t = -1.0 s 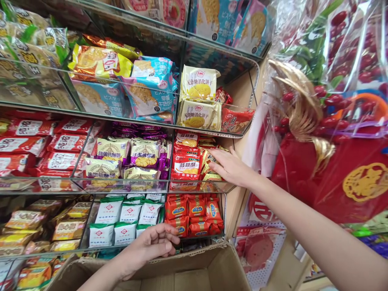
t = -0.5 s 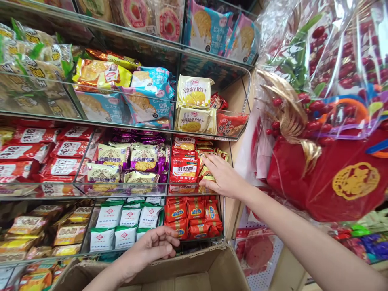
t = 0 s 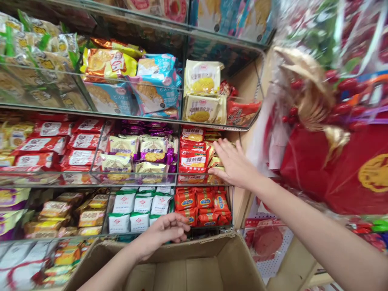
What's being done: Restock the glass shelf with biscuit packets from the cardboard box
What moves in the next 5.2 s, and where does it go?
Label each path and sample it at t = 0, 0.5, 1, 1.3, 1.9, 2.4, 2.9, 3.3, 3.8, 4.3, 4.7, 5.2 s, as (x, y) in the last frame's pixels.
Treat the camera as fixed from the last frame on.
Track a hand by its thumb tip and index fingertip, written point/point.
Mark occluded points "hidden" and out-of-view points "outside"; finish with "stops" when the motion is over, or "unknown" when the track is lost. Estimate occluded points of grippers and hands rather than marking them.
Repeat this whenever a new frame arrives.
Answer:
yellow biscuit packet with red trim: hidden hidden (159, 268) (179, 237) (183, 220) (191, 218) (182, 231) (190, 221) (227, 149) (214, 140) stops
left hand: (187, 228)/(189, 221) (182, 223)/(184, 219) (177, 210)/(184, 216) (181, 229)/(188, 216) (182, 228)/(185, 213) (185, 225)/(184, 208) (180, 228)/(185, 209) (175, 210)/(182, 215) (178, 220)/(181, 219) (179, 226)/(182, 223) stops
right hand: (212, 169)/(216, 142) outside (163, 284)/(159, 274) (188, 232)/(180, 226) (196, 230)/(200, 207) (210, 234)/(196, 227) (191, 246)/(186, 235) (205, 233)/(199, 225) (244, 157)/(234, 149) (229, 142)/(225, 144) (228, 142)/(224, 145) (223, 147)/(220, 143)

